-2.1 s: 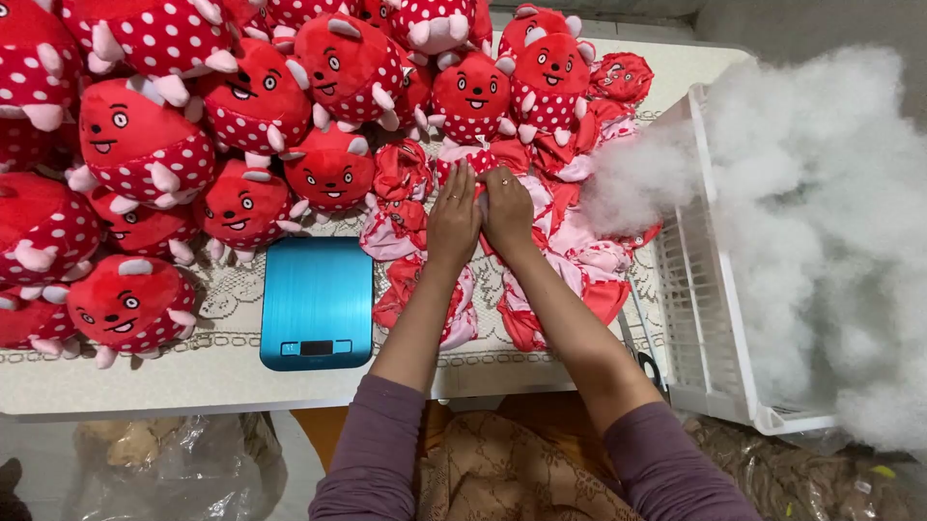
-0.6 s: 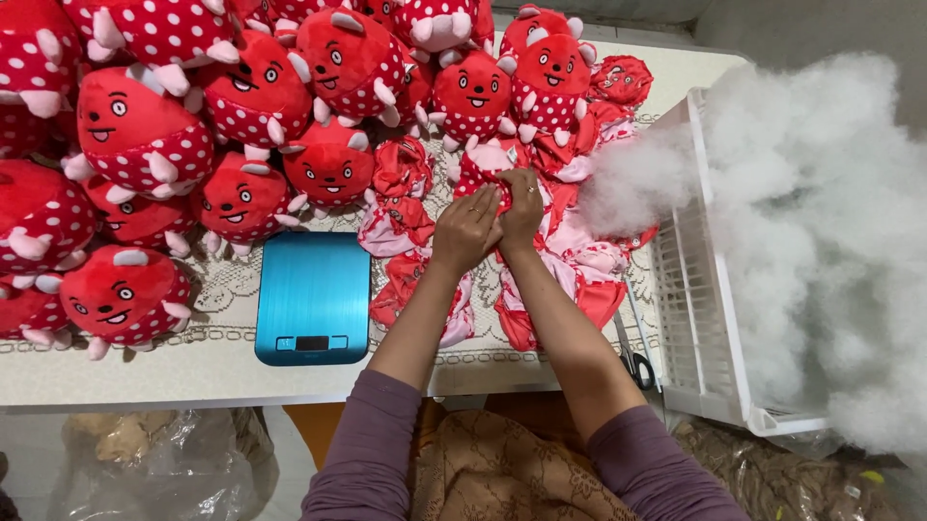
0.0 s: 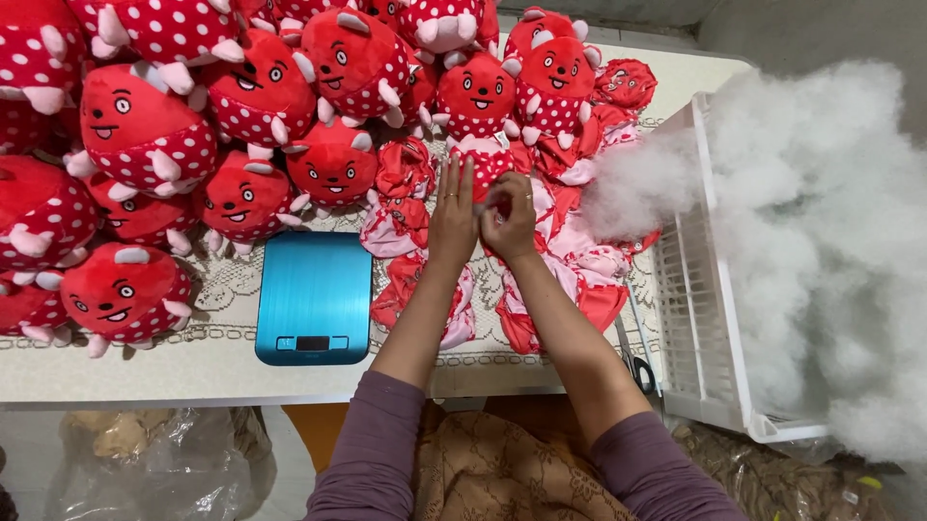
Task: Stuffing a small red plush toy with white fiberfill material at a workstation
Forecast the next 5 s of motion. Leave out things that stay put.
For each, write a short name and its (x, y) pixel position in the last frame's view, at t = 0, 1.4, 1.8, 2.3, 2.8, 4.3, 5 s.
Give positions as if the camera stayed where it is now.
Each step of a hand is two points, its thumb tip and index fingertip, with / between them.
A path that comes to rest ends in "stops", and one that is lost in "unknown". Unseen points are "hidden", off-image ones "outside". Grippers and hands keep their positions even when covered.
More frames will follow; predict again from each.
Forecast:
small tuft of white fiberfill: hidden hidden hidden hidden (477, 181) (520, 162) (520, 162)
left hand: (471, 199)/(470, 160) (470, 204)/(464, 162) (469, 208)/(470, 163) (473, 203)/(492, 169) (465, 198)/(464, 167) (460, 189)/(463, 176) (477, 183)/(466, 179)
right hand: (491, 204)/(492, 191) (482, 191)/(495, 180) (481, 192)/(484, 174) (491, 170)/(493, 155) (494, 180)/(499, 168) (471, 188)/(477, 167) (492, 184)/(489, 185)

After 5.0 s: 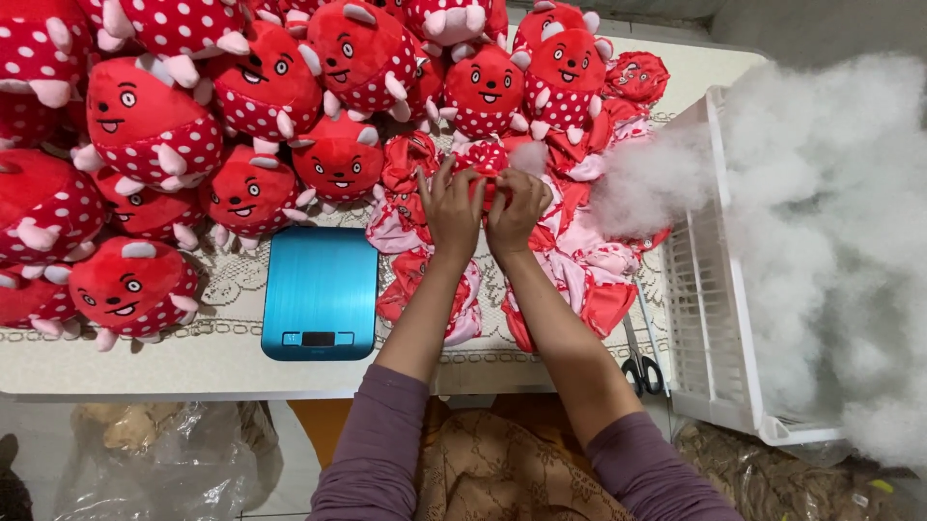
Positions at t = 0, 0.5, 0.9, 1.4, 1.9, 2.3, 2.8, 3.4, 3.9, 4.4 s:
small tuft of white fiberfill: (529, 158) (529, 158) (529, 158) (530, 158) (522, 177) (477, 194) (485, 194) (513, 182) (492, 184) hidden
left hand: (486, 179)/(475, 175) (471, 181)/(469, 177) (470, 182)/(471, 177) (470, 182)/(475, 175) (473, 182)/(472, 176) (465, 183)/(468, 175) (486, 187)/(483, 183) (486, 200)/(497, 171) (478, 187)/(476, 157) (488, 191)/(497, 166)
right hand: (501, 180)/(498, 181) (478, 184)/(485, 182) (476, 184)/(484, 183) (522, 173)/(524, 162) (535, 184)/(529, 177) (484, 201)/(488, 192) (486, 187)/(484, 171) (499, 175)/(516, 161) (491, 193)/(493, 173) (497, 169)/(504, 164)

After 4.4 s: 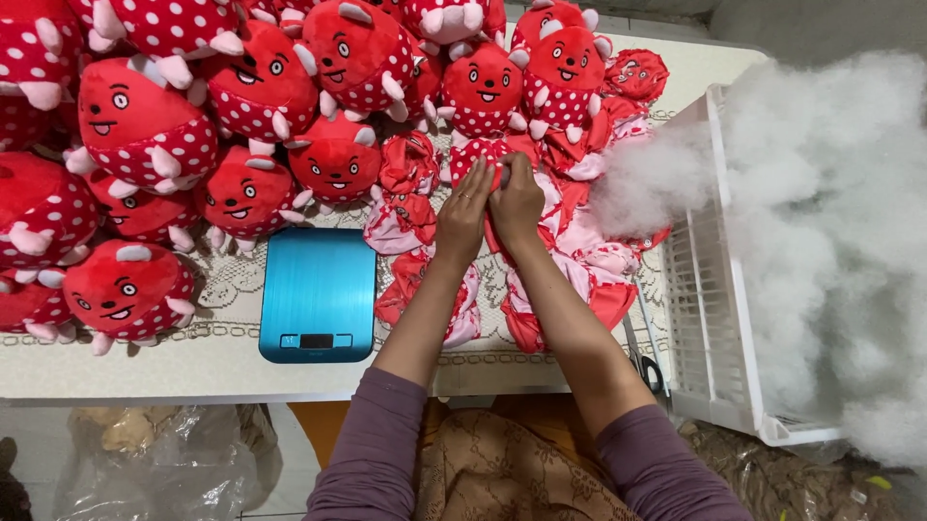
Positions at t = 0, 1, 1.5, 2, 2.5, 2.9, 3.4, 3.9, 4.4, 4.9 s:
left hand: (485, 192)/(494, 167) (475, 191)/(479, 157) (483, 195)/(495, 163) (475, 196)/(484, 161) (478, 207)/(485, 160) (473, 202)/(490, 162) (479, 200)/(489, 163) (496, 202)/(486, 157) (467, 194)/(462, 155) (480, 199)/(485, 176)
right hand: (494, 169)/(501, 164) (493, 182)/(500, 167) (496, 151)/(497, 138) (485, 157)/(493, 148) (485, 180)/(476, 140) (483, 165)/(482, 152) (502, 187)/(510, 148) (509, 184)/(524, 163) (490, 189)/(491, 182) (490, 195)/(494, 173)

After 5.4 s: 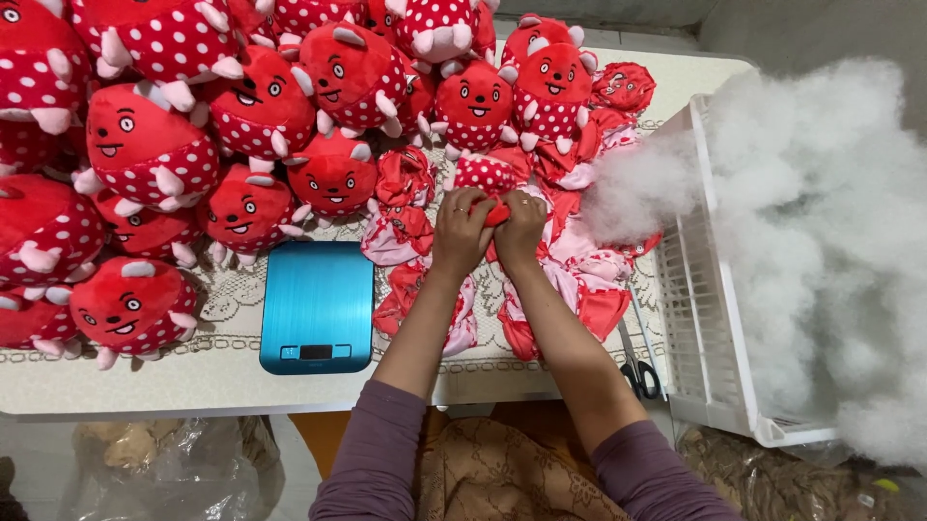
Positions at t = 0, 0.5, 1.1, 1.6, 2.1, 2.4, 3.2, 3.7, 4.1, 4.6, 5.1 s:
left hand: (495, 214)/(493, 201) (467, 206)/(475, 183) (469, 206)/(473, 209) (474, 210)/(474, 216) (480, 207)/(472, 217) (477, 202)/(473, 212) (469, 208)/(478, 189) (469, 206)/(476, 183) (469, 211)/(473, 178) (497, 211)/(483, 147) (590, 234)/(591, 186)
right hand: (502, 202)/(499, 201) (487, 199)/(483, 196) (488, 215)/(473, 180) (481, 212)/(467, 182) (476, 208)/(472, 190) (483, 209)/(471, 184) (490, 206)/(480, 194) (484, 204)/(476, 189) (484, 205)/(481, 193) (538, 198)/(540, 180) (608, 193)/(601, 192)

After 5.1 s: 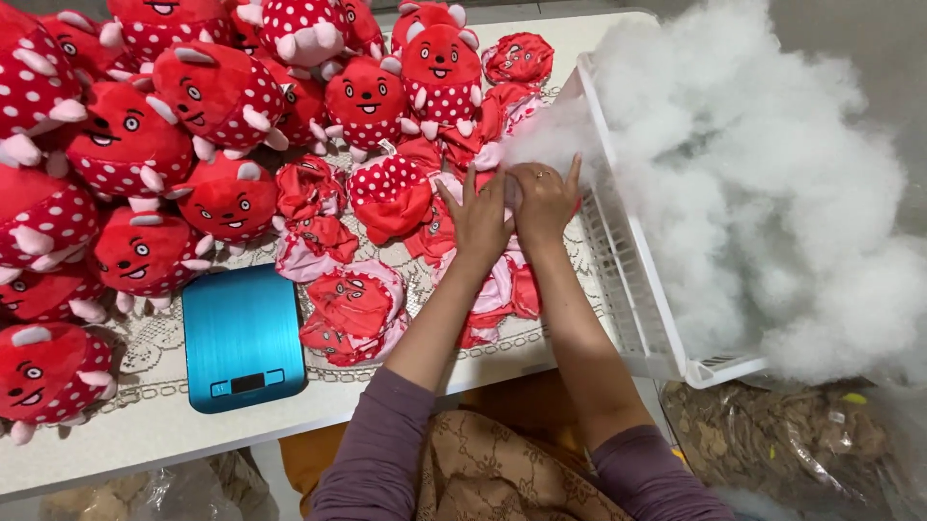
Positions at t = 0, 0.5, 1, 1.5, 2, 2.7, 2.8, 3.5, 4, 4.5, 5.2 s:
partly stuffed red polka-dot plush toy: (391, 197) (391, 197) (391, 197) (389, 209) (360, 189) stops
small tuft of white fiberfill: hidden (498, 193) (455, 177) (437, 187) (389, 195) (409, 175) (410, 177) (406, 190) (399, 198) (395, 202) hidden
left hand: (512, 215)/(501, 168) (486, 192)/(487, 186) (446, 188)/(440, 174) (424, 198)/(414, 170) (393, 208)/(369, 165) (381, 201)/(367, 171) (389, 203)/(367, 171) (384, 204)/(370, 178) (383, 201)/(376, 176) (382, 202)/(374, 174) (393, 206)/(386, 175)
right hand: (515, 172)/(508, 172) (503, 204)/(496, 168) (537, 186)/(536, 169) (448, 178)/(430, 166) (398, 199)/(384, 186) (389, 195)/(396, 174) (390, 196)/(393, 180) (390, 200)/(393, 197) (396, 204)/(387, 201) (390, 208)/(393, 207) (402, 184)/(384, 158)

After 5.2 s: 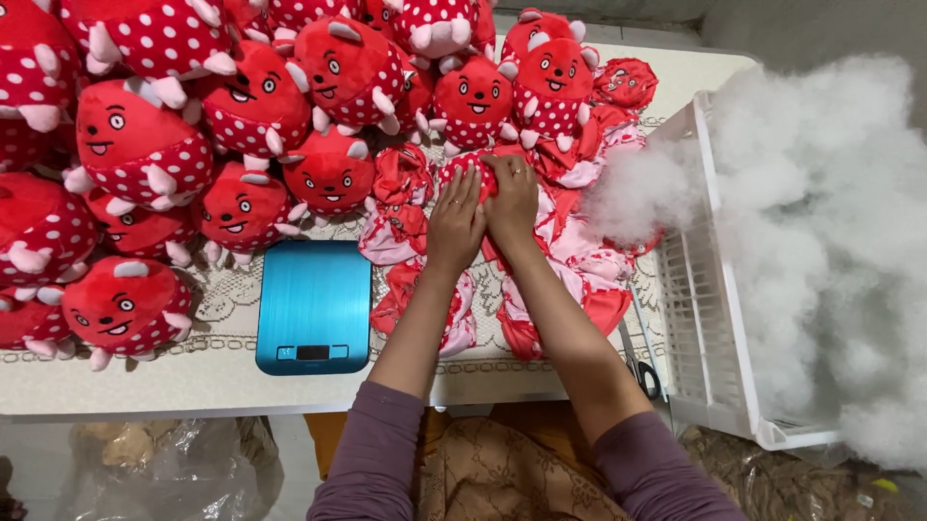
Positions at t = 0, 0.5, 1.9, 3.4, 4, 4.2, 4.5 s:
left hand: (481, 205)/(482, 173) (462, 216)/(471, 164) (462, 204)/(468, 175) stops
right hand: (490, 185)/(482, 157) (483, 188)/(483, 161) (465, 166)/(462, 158) (490, 210)/(469, 190) (477, 175)/(467, 147) (482, 190)/(477, 142) (488, 205)/(481, 185)

